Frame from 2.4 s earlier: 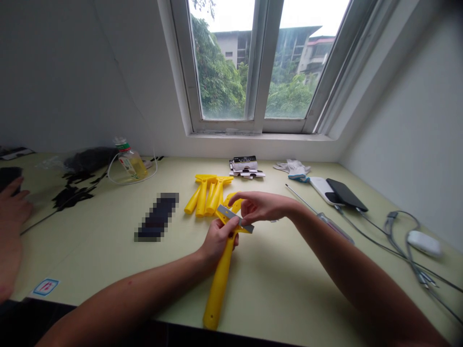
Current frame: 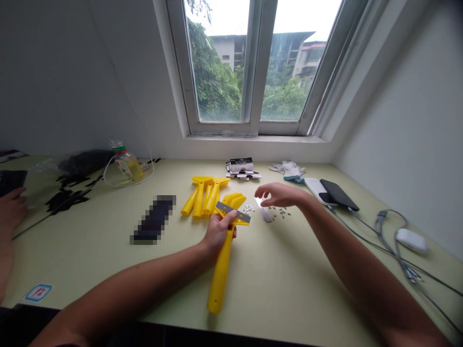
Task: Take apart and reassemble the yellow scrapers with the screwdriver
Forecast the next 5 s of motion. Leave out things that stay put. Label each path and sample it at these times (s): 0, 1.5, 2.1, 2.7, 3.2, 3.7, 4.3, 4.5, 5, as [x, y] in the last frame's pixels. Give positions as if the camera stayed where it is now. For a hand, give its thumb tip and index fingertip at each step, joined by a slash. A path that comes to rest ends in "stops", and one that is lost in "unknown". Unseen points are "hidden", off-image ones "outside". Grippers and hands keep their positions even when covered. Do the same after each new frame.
yellow scraper handle: [222, 260] [225, 263] [226, 262] [226, 261] [228, 261] [230, 257] [229, 260] [229, 261] [234, 261]
yellow scraper cover plate: hidden [242, 190] [249, 191] [248, 194] [249, 193] [246, 209] [240, 217] [240, 218] [244, 217]
left hand: [239, 210]/[235, 220] [241, 212]/[238, 221] [241, 212]/[239, 219] [242, 211]/[240, 219] [243, 211]/[239, 218] [241, 219]/[238, 218] [242, 219]/[242, 222] [242, 219]/[241, 223] [247, 219]/[245, 220]
right hand: [261, 205]/[256, 199] [247, 194]/[237, 178] [247, 194]/[252, 188] [254, 194]/[261, 191] [255, 197]/[251, 187] [245, 208]/[243, 209] [241, 212]/[241, 215] [240, 213]/[240, 205] [244, 213]/[244, 215]

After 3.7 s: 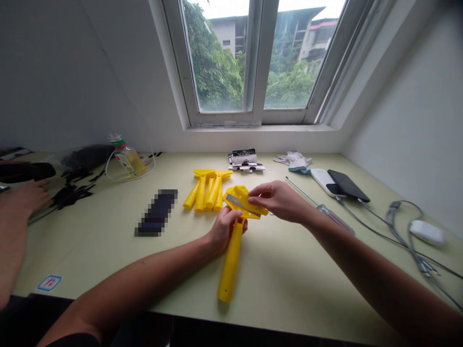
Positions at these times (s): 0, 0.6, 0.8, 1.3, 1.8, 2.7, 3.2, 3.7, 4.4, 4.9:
metal scraper blade: [239, 203] [238, 201] [239, 202] [244, 202] [247, 194] [250, 195] [249, 195] [244, 192] [248, 194] [250, 196]
yellow scraper cover plate: [250, 202] [244, 211] [243, 211] [248, 210] [249, 203] [253, 205] [250, 202] [244, 197] [247, 200] [250, 203]
left hand: [245, 212]/[241, 211] [246, 212]/[245, 216] [246, 213]/[245, 217] [251, 212]/[249, 213] [255, 201]/[248, 208] [256, 203]/[252, 209] [256, 201]/[249, 209] [248, 196]/[242, 203] [252, 199]/[246, 207] [255, 201]/[249, 212]
right hand: [249, 201]/[247, 202] [244, 205]/[245, 208] [244, 206]/[244, 198] [247, 207]/[248, 208] [249, 197]/[249, 200] [252, 198]/[251, 201] [251, 197]/[250, 201] [251, 198]/[248, 195] [256, 196]/[257, 202] [256, 199]/[261, 206]

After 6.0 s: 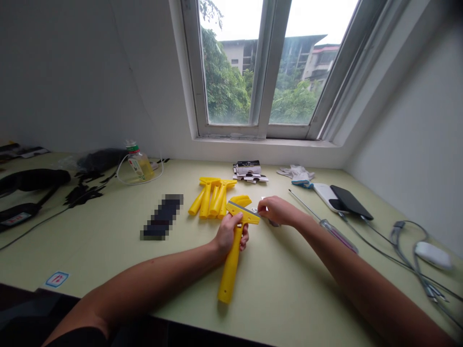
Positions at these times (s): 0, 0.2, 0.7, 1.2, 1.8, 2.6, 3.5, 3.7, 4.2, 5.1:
yellow scraper handle: [233, 256] [233, 258] [234, 259] [236, 258] [236, 258] [237, 259] [239, 242] [241, 240] [232, 245] [229, 232]
metal scraper blade: [245, 209] [246, 211] [246, 210] [245, 208] [243, 208] [245, 208] [252, 199] [255, 198] hidden hidden
yellow scraper cover plate: [243, 214] [244, 216] [244, 215] [244, 214] [243, 214] [244, 214] [250, 204] [255, 205] [259, 211] [251, 194]
small metal nut: hidden hidden [258, 207] [254, 212] [250, 217] hidden hidden hidden hidden hidden
left hand: [244, 212]/[243, 223] [246, 214]/[244, 223] [246, 213]/[244, 223] [247, 213]/[245, 222] [247, 214]/[245, 220] [251, 214]/[247, 221] [243, 202]/[240, 203] [251, 214]/[253, 204] [256, 214]/[263, 213] [254, 197]/[251, 194]
right hand: [263, 213]/[261, 215] [263, 214]/[262, 217] [261, 209]/[258, 209] [259, 214]/[255, 216] [253, 221]/[252, 220] [253, 222]/[248, 215] [259, 213]/[253, 209] [262, 211]/[257, 207] [256, 209]/[253, 204] [271, 196]/[266, 199]

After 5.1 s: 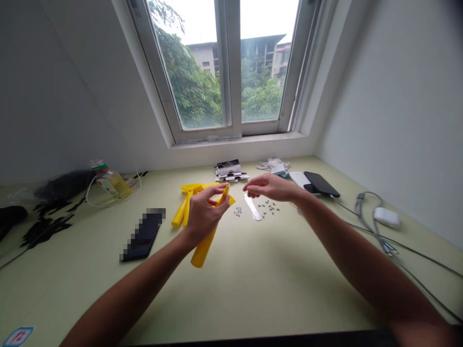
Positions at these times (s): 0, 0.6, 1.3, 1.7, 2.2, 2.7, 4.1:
yellow scraper handle: [208, 237] [207, 249] [209, 250] [208, 249] [210, 234] [212, 236] [214, 243]
metal scraper blade: hidden [231, 214] [233, 215] [232, 217] [237, 199] [226, 191] [234, 207]
yellow scraper cover plate: [226, 195] [229, 219] [231, 220] [231, 222] [235, 203] [231, 202] [233, 212]
small metal screw: hidden hidden hidden [255, 195] [248, 181] [228, 199] [227, 209]
left hand: [229, 197]/[226, 195] [225, 219]/[219, 220] [227, 220]/[221, 222] [227, 223]/[221, 224] [232, 205]/[226, 208] [229, 202]/[224, 204] [231, 211]/[226, 213]
right hand: [247, 193]/[244, 196] [261, 204]/[261, 207] [260, 194]/[257, 195] [261, 197]/[258, 200] [250, 183]/[250, 183] [232, 198]/[229, 200] [261, 198]/[259, 190]

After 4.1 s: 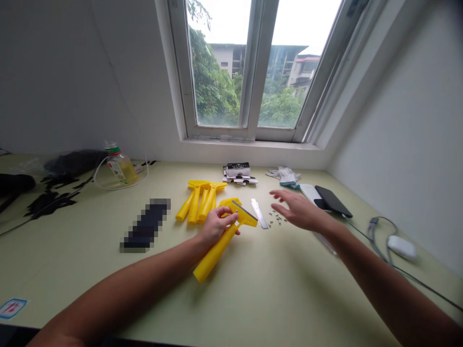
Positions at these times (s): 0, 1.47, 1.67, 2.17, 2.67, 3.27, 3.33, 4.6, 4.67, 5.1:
yellow scraper handle: [221, 245] [223, 251] [223, 252] [222, 251] [222, 252] [223, 256] [223, 257] [222, 252] stops
metal scraper blade: [245, 211] [250, 219] [251, 219] [251, 219] [250, 220] [250, 222] [250, 223] [245, 215] stops
yellow scraper cover plate: [244, 216] [248, 224] [249, 225] [249, 225] [248, 225] [248, 227] [248, 228] [243, 221] stops
screwdriver with clear purple handle: [327, 244] [290, 186] [288, 186] [288, 186] [287, 188] [294, 206] [289, 202] [281, 196] [280, 198] [284, 196]
small metal screw: [238, 212] [240, 219] [240, 220] [241, 219] [240, 219] [242, 222] [241, 223] [237, 217] stops
left hand: [243, 214]/[235, 216] [244, 222]/[236, 223] [243, 222]/[237, 223] [244, 222]/[236, 222] [243, 222]/[235, 223] [244, 224]/[236, 225] [244, 223]/[235, 225] [242, 219]/[234, 220] stops
right hand: [274, 206]/[271, 197] [311, 159]/[298, 154] [307, 160]/[296, 155] [310, 158]/[300, 159] [300, 164]/[293, 150] [297, 194]/[299, 177] [298, 190]/[299, 176] [298, 198]/[288, 175] [294, 196]/[293, 180] [296, 191]/[298, 178]

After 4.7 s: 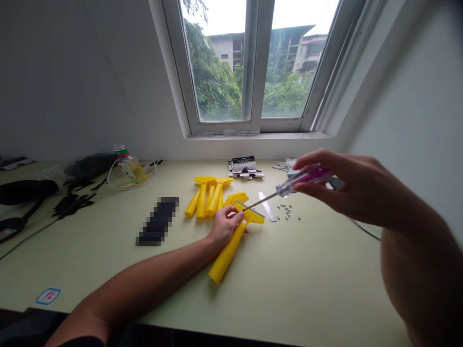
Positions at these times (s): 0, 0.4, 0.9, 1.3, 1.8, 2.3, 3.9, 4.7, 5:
metal scraper blade: [251, 209] [252, 211] [251, 210] [250, 210] [251, 210] [248, 209] [246, 205] [239, 198] [238, 197]
yellow scraper cover plate: [250, 215] [250, 216] [250, 216] [249, 216] [250, 216] [247, 215] [245, 210] [239, 203] [238, 202]
screwdriver with clear purple handle: [285, 190] [288, 188] [289, 192] [285, 190] [291, 191] [288, 192] [309, 201] stops
left hand: [248, 213]/[240, 215] [247, 213]/[241, 215] [248, 213]/[240, 215] [248, 213]/[240, 215] [248, 213]/[239, 213] [247, 213]/[237, 214] [241, 208]/[239, 212] [237, 205]/[238, 212] [228, 204]/[239, 211]
right hand: [299, 187]/[298, 171] [302, 182]/[303, 169] [305, 184]/[305, 173] [303, 186]/[299, 170] [307, 181]/[305, 172] [308, 186]/[302, 171] [298, 197]/[298, 194] [255, 211]/[255, 212] [256, 209]/[256, 211]

